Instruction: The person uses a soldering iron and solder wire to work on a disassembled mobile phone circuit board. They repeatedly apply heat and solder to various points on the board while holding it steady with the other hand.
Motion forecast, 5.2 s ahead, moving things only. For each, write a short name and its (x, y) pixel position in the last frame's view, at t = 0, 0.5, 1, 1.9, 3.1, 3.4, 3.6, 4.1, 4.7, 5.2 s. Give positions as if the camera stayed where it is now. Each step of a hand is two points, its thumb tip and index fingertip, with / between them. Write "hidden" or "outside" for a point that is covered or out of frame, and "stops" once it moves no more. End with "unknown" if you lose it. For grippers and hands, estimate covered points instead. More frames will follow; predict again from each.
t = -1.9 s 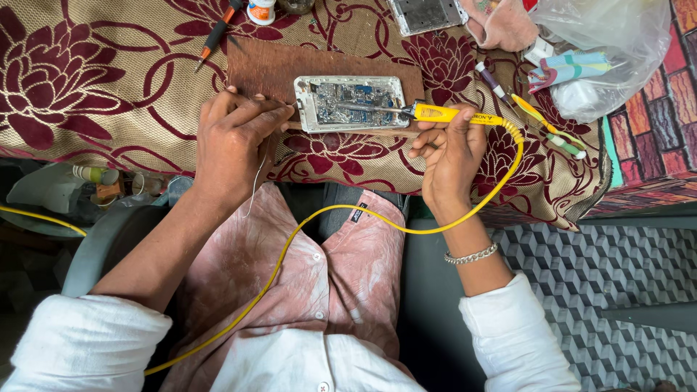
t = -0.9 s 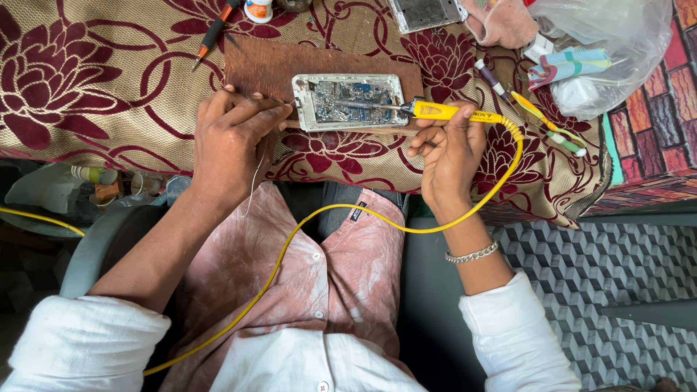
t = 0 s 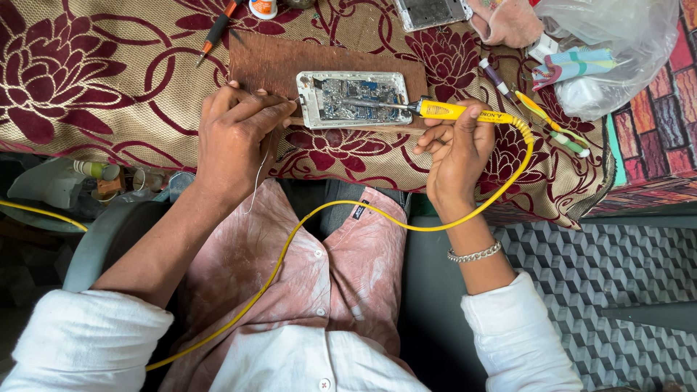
right hand: (479, 107)/(455, 109) (481, 107)/(458, 108) (483, 108)/(460, 112) (497, 112)/(471, 114) (480, 109)/(457, 110) (476, 107)/(455, 108) (476, 108)/(456, 107) (478, 108)/(457, 106) stops

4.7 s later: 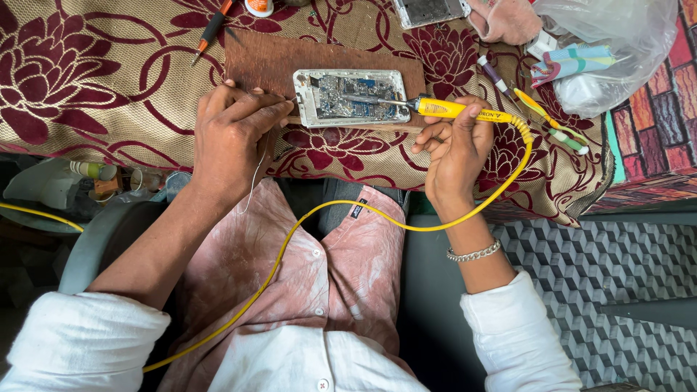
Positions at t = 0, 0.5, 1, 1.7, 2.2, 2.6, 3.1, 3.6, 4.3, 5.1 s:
left hand: (279, 130)/(290, 107) (287, 128)/(294, 110) (290, 126)/(293, 109) stops
right hand: (478, 106)/(457, 102) (480, 106)/(457, 106) (484, 107)/(461, 108) (482, 110)/(459, 108) (480, 115)/(462, 110) (482, 120)/(463, 111) stops

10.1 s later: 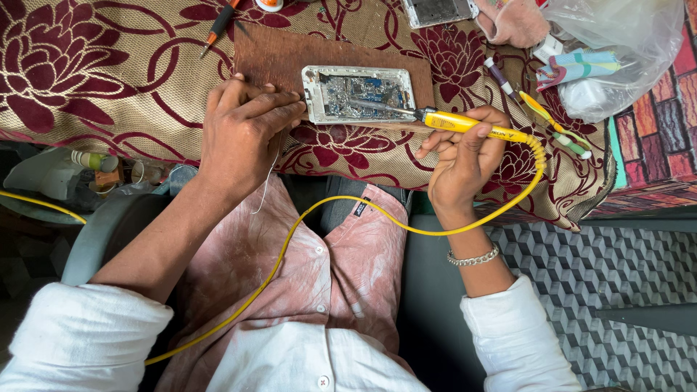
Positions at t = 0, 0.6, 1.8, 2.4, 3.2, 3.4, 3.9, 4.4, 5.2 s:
yellow soldering iron: (445, 121) (460, 126) (455, 122) (452, 119) (448, 118) (454, 119) (455, 123) (453, 118) (459, 112)
right hand: (488, 125)/(472, 114) (515, 125)/(487, 122) (505, 123)/(482, 115) (501, 120)/(479, 114) (495, 120)/(476, 111) (503, 120)/(481, 113) (507, 123)/(483, 116) (500, 118)/(479, 113) (502, 109)/(476, 115)

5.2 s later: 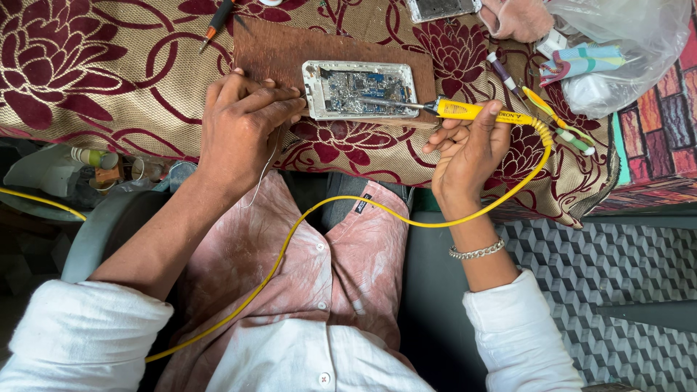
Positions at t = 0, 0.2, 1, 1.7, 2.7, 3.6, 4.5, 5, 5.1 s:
yellow soldering iron: (457, 109) (457, 107) (479, 103) (461, 105) (458, 103) (455, 103) (449, 105) (455, 105) (456, 105)
right hand: (501, 106)/(474, 113) (501, 104)/(476, 101) (505, 103)/(487, 101) (484, 98)/(472, 103) (485, 93)/(474, 100) (481, 95)/(473, 100) (473, 98)/(466, 100) (485, 99)/(469, 105) (488, 98)/(471, 106)

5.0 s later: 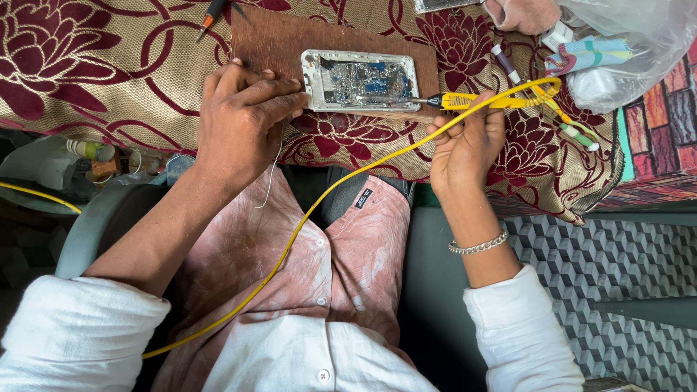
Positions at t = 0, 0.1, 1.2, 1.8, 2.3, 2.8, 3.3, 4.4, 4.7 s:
right hand: (490, 95)/(473, 101) (493, 95)/(475, 102) (495, 96)/(481, 101) (493, 92)/(483, 95) (495, 90)/(486, 93) (488, 88)/(482, 92) (484, 88)/(479, 92) (481, 88)/(478, 100) (482, 87)/(477, 99)

